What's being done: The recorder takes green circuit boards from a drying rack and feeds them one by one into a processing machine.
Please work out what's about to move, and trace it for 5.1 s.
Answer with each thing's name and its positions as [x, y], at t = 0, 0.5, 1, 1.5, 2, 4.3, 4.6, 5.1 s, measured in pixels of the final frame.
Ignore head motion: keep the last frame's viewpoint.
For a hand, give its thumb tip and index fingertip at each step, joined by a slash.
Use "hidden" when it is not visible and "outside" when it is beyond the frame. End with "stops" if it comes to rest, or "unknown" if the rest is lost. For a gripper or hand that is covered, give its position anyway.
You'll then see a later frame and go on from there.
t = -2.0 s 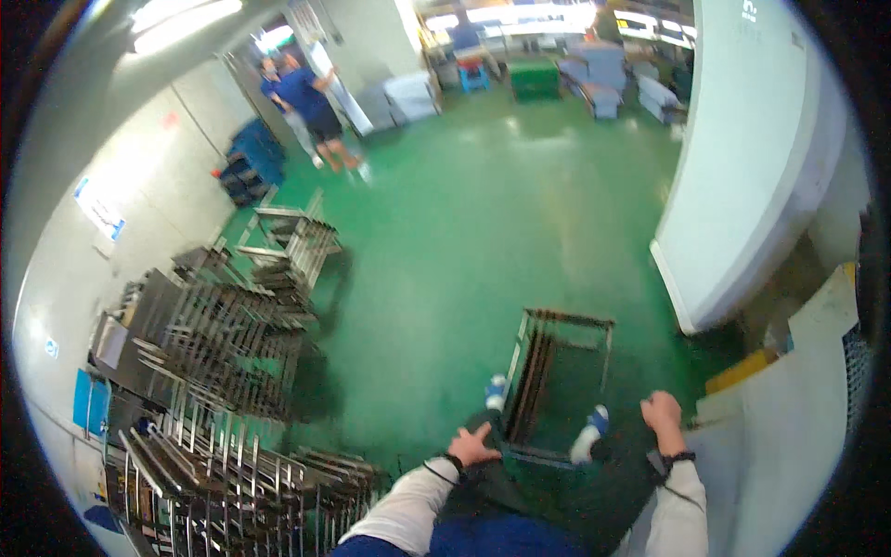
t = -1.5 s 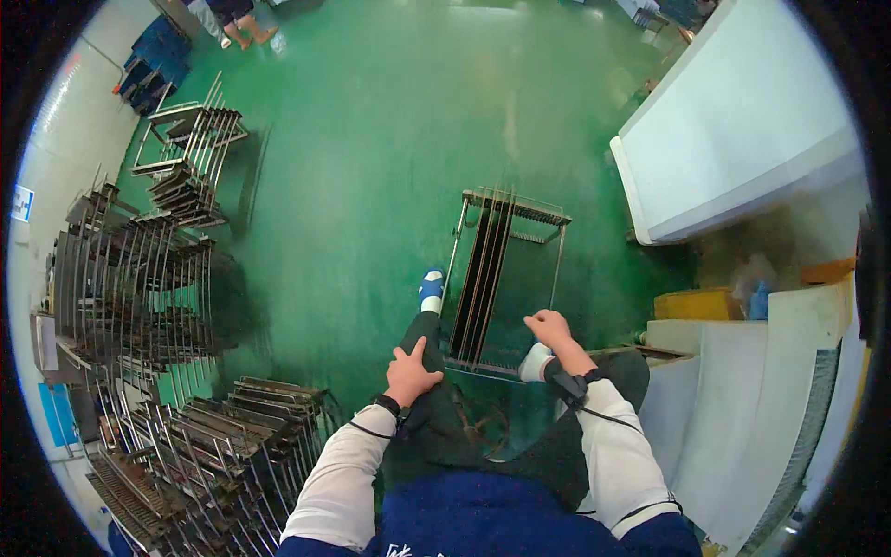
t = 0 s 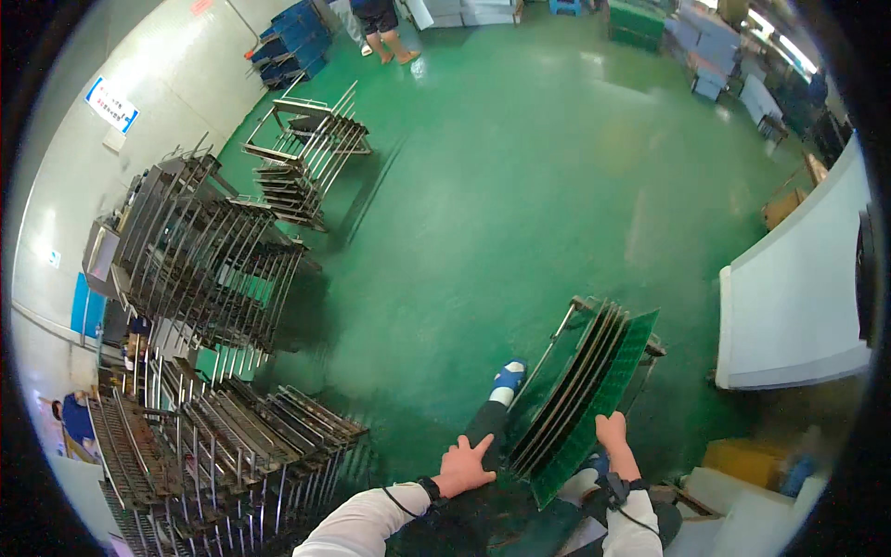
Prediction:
green circuit board: [599, 405] [742, 491] hidden hidden hidden hidden hidden hidden
left hand: [493, 475]/[492, 436] [494, 470]/[490, 435] [480, 471]/[479, 434] [478, 458]/[481, 424] [472, 462]/[478, 430] [489, 483]/[487, 440] [486, 476]/[483, 436] [485, 474]/[483, 432]
right hand: [602, 418]/[607, 423] [752, 527]/[762, 508] unknown

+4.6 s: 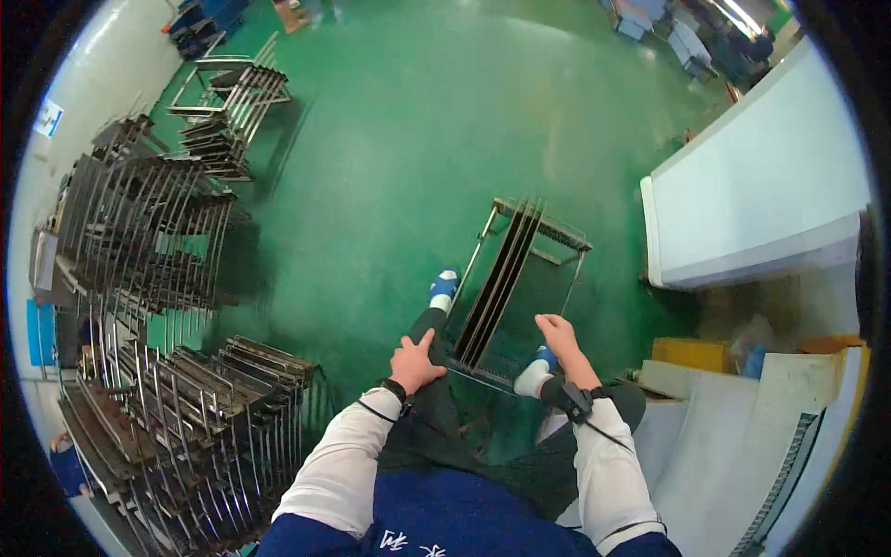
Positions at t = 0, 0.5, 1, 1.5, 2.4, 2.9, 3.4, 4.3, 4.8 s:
green circuit board: [510, 288] [510, 288] [519, 285] [519, 284] [565, 298] [680, 361] [740, 469] [755, 535] [758, 529]
left hand: [443, 373]/[431, 332] [441, 370]/[430, 329] [442, 370]/[432, 330] [444, 369]/[434, 330] [447, 365]/[436, 328] [444, 372]/[434, 337] [436, 355]/[431, 315] [437, 353]/[433, 315] [431, 349]/[434, 320]
right hand: [536, 317]/[539, 318] [506, 304]/[513, 311] [520, 308]/[518, 314] [517, 306]/[522, 312] [582, 320]/[583, 324] [695, 417]/[702, 401] [712, 520]/[715, 503] [722, 547]/[723, 543] [734, 527]/[735, 519]

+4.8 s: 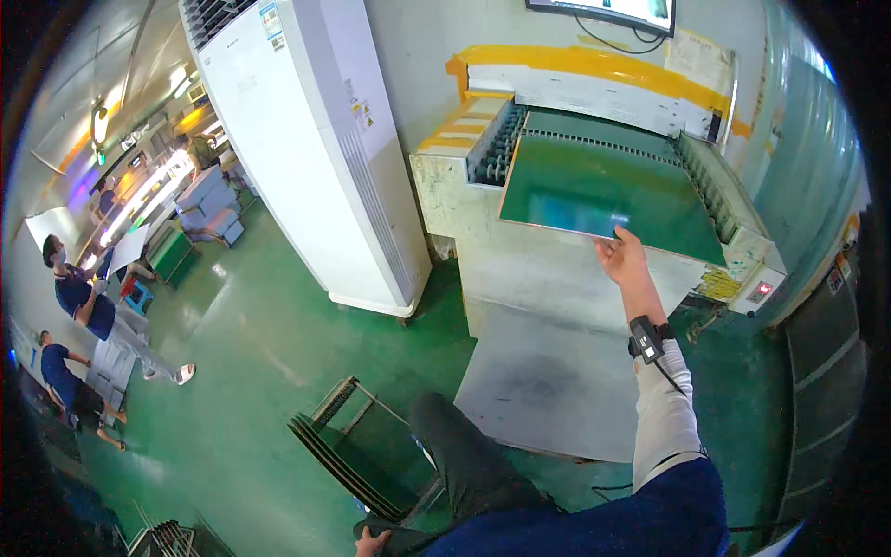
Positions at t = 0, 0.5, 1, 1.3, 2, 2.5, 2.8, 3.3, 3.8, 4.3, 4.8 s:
green circuit board: [607, 194] [611, 182] [603, 173] [611, 176] [603, 149] stops
green circuit board: [344, 468] [344, 468] [344, 468] [344, 468] [344, 468] [344, 468] [352, 456] [366, 451] [360, 453] [348, 432] [361, 344]
right hand: [616, 225]/[608, 227] [619, 214]/[611, 218] [623, 204]/[614, 210] [615, 203]/[604, 203] [404, 341]/[401, 349] [354, 455]/[365, 456] [366, 466]/[376, 464] [379, 463]/[384, 458] [371, 458]/[378, 455] [369, 421]/[372, 420] [442, 342]/[438, 328]

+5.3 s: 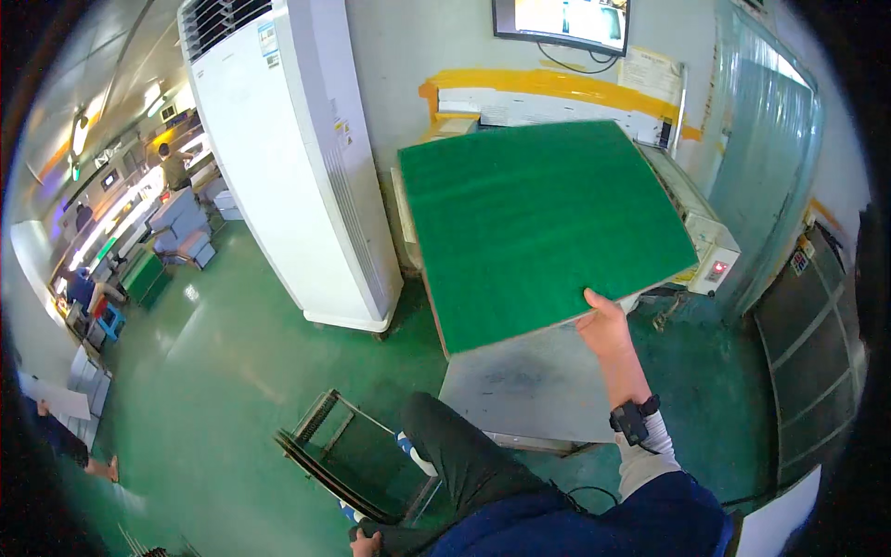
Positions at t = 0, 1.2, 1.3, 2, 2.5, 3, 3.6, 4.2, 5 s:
green circuit board: [536, 227] [563, 230] [564, 229] [564, 223] [564, 220] [564, 217] [538, 209] [551, 199] [547, 193]
left hand: [376, 533]/[363, 527] [379, 535]/[361, 528] [379, 536]/[360, 529] [381, 535]/[364, 529] [380, 535]/[361, 529] [380, 534]/[361, 530] [381, 539]/[359, 535] [400, 528]/[371, 530] [404, 530]/[373, 532]
right hand: [591, 288]/[582, 272] [569, 272]/[568, 275] [568, 271]/[567, 274] [568, 264]/[568, 267] [568, 258]/[568, 262] [567, 252]/[567, 254] [555, 243]/[554, 244] [583, 229]/[576, 229] [579, 223]/[573, 224]

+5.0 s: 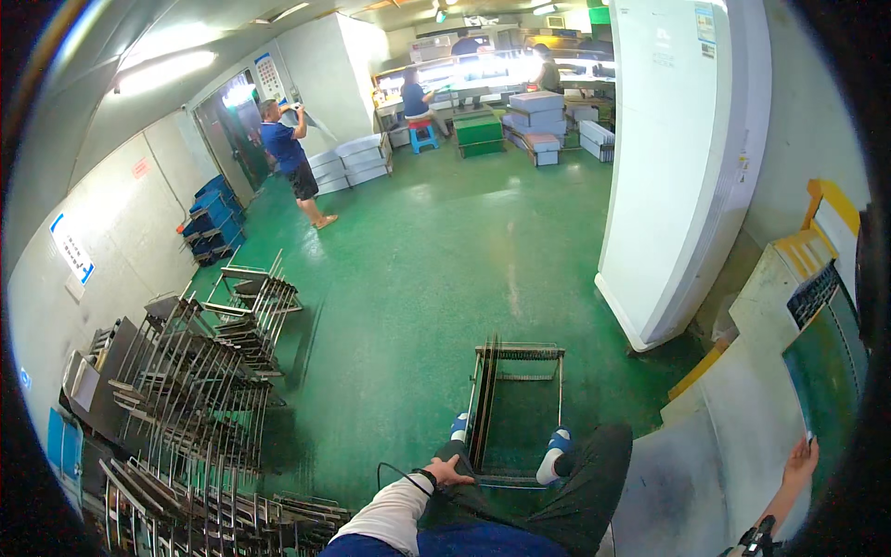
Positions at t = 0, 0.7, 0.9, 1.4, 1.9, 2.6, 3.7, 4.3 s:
green circuit board: [827, 390] [829, 402] [841, 406] [842, 405] hidden [839, 344] stops
left hand: [474, 482]/[456, 455] [459, 478]/[449, 454] [453, 476]/[463, 458] [441, 479]/[460, 468] [442, 472]/[456, 458] [470, 483]/[455, 455] stops
right hand: [816, 442]/[813, 437] [804, 431]/[802, 429] [813, 438]/[807, 437] [814, 430]/[809, 430] [817, 425]/[813, 425] [809, 429]/[803, 425] [610, 417]/[617, 417] [611, 416]/[616, 418]

